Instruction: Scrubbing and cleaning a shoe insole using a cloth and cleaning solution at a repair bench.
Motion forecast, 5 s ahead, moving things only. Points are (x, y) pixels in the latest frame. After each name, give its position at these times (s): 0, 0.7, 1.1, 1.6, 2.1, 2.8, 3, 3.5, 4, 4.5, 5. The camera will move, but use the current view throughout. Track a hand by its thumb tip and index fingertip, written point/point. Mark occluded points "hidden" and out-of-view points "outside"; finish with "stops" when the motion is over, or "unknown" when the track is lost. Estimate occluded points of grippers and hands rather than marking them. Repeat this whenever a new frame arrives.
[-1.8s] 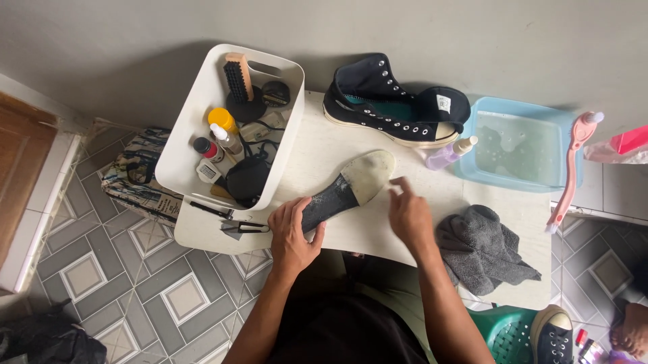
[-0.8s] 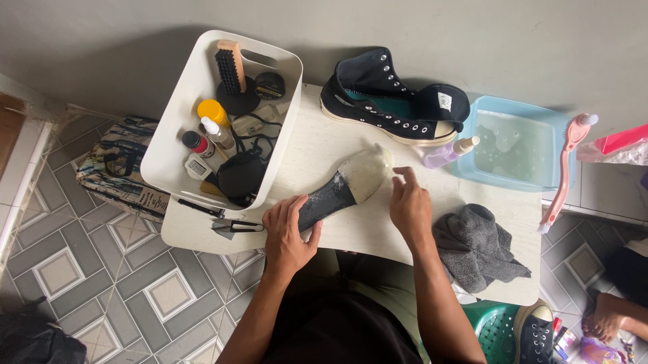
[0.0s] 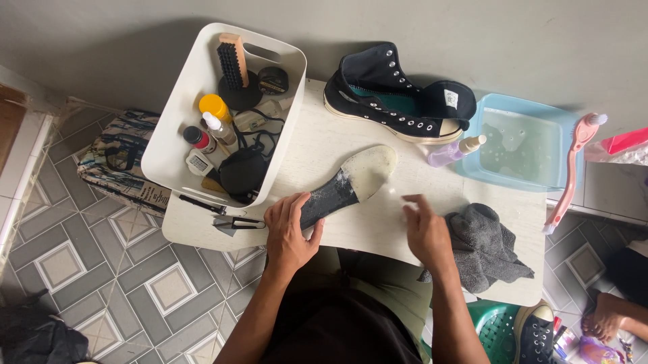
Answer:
small clear toothbrush: (396, 194) (399, 198) (406, 194) (405, 181) (399, 177) (372, 188) (364, 191) (383, 185) (394, 183) (401, 193) (398, 192)
right hand: (407, 209)/(400, 199) (407, 214)/(400, 205) (415, 207)/(410, 200) (412, 195)/(408, 187) (404, 182)/(401, 175) (375, 192)/(369, 185) (373, 196)/(366, 191) (393, 194)/(388, 188) (402, 189)/(398, 182) (413, 204)/(407, 195) (410, 205)/(402, 195)

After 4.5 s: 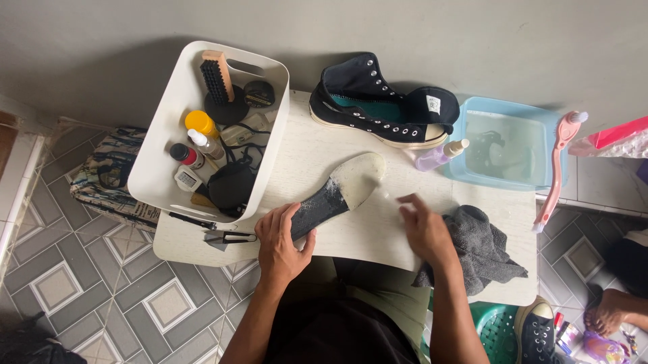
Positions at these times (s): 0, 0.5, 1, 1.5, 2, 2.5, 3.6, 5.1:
small clear toothbrush: (391, 199) (388, 198) (407, 189) (393, 198) (395, 203) (399, 202) (372, 211) (375, 192)
right hand: (404, 209)/(397, 201) (400, 210)/(392, 201) (412, 201)/(408, 193) (403, 205)/(401, 202) (407, 211)/(406, 209) (409, 212)/(406, 208) (382, 223)/(381, 219) (377, 197)/(376, 194)

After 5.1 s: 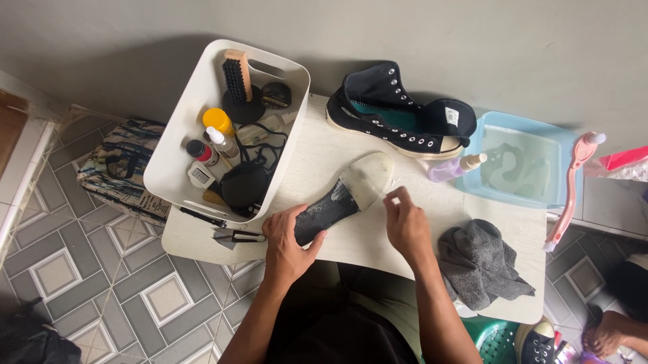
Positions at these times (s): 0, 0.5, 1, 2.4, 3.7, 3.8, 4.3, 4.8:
small clear toothbrush: (385, 197) (511, 204) (517, 167) (330, 236) (355, 211) (324, 234) (363, 208) (369, 212)
left hand: (326, 232)/(308, 204) (325, 233)/(307, 205) (314, 244)/(292, 214) (323, 244)/(299, 207) (322, 244)/(295, 206) stops
right hand: (388, 202)/(386, 199) (503, 214)/(516, 204) (517, 169)/(515, 168) (343, 245)/(335, 239) (355, 221)/(350, 213) (337, 241)/(331, 237) (364, 217)/(362, 206) (379, 225)/(374, 216)

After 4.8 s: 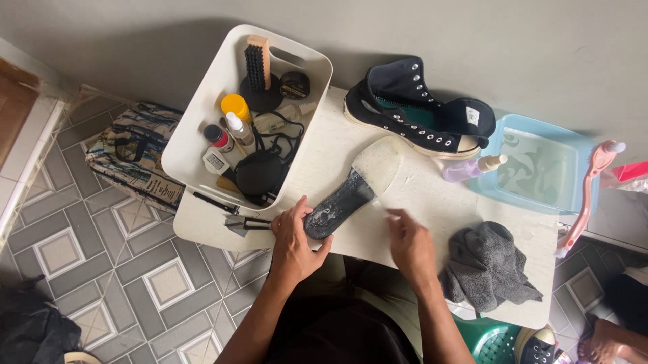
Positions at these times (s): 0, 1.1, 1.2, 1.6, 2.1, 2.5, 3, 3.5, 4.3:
small clear toothbrush: (381, 207) (353, 226) (384, 204) (374, 203) (382, 191) (367, 197) (367, 218) (397, 207) (383, 213)
right hand: (391, 221)/(385, 211) (364, 237)/(358, 231) (390, 213)/(387, 206) (376, 214)/(373, 207) (385, 199)/(381, 192) (378, 204)/(370, 199) (376, 229)/(371, 222) (403, 220)/(400, 212) (393, 225)/(387, 217)

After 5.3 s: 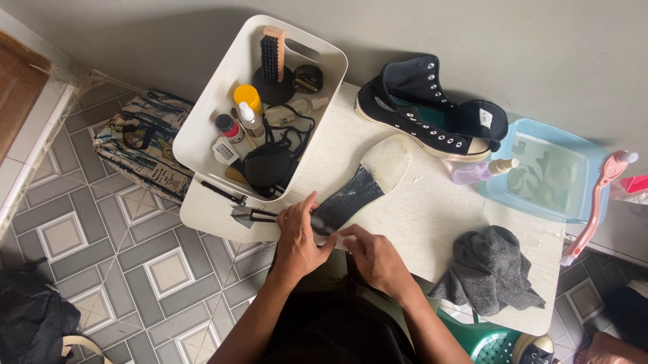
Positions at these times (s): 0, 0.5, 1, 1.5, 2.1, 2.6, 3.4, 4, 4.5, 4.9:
black and cream shoe insole: (363, 184) (365, 183) (365, 184) (364, 184) (365, 183) (361, 187) (375, 239) (364, 221) (354, 212) (346, 210)
small clear toothbrush: (340, 236) (342, 227) (359, 221) (367, 222) (361, 230) (383, 224) (438, 216) (546, 220) (530, 174) (561, 217)
left hand: (335, 236)/(317, 193) (337, 232)/(309, 192) (337, 232)/(309, 192) (325, 238)/(313, 191) (324, 241)/(314, 191) (333, 239)/(315, 195) (365, 228)/(361, 163) (391, 195)/(381, 159) (358, 247)/(347, 199) (350, 241)/(342, 191)
right hand: (345, 242)/(338, 235) (348, 233)/(339, 228) (365, 229)/(359, 221) (375, 233)/(372, 225) (370, 241)/(364, 234) (392, 239)/(388, 229) (439, 231)/(439, 222) (544, 240)/(555, 225) (535, 179)/(532, 170) (562, 238)/(571, 224)

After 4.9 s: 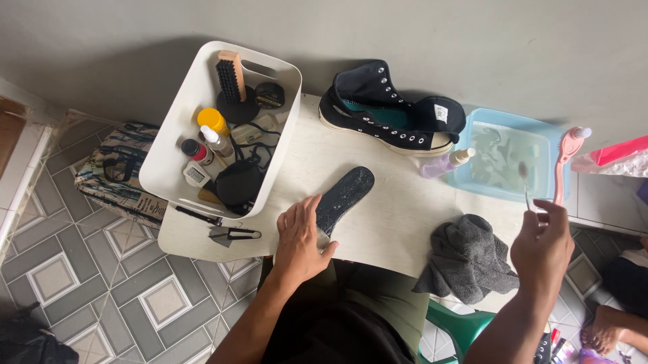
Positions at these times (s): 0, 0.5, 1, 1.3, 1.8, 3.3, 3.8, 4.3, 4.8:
small clear toothbrush: (528, 198) (372, 211) (388, 205) (385, 203) (360, 213) (337, 235) (360, 220) (384, 203) (398, 196)
left hand: (332, 244)/(317, 196) (334, 246)/(312, 197) (333, 245)/(311, 198) stops
right hand: (531, 218)/(538, 203) (381, 222)/(377, 213) (394, 217)/(392, 208) (390, 213)/(387, 204) (369, 218)/(365, 212) (344, 238)/(335, 233) (369, 231)/(363, 233) (394, 215)/(387, 205) (409, 211)/(394, 200)

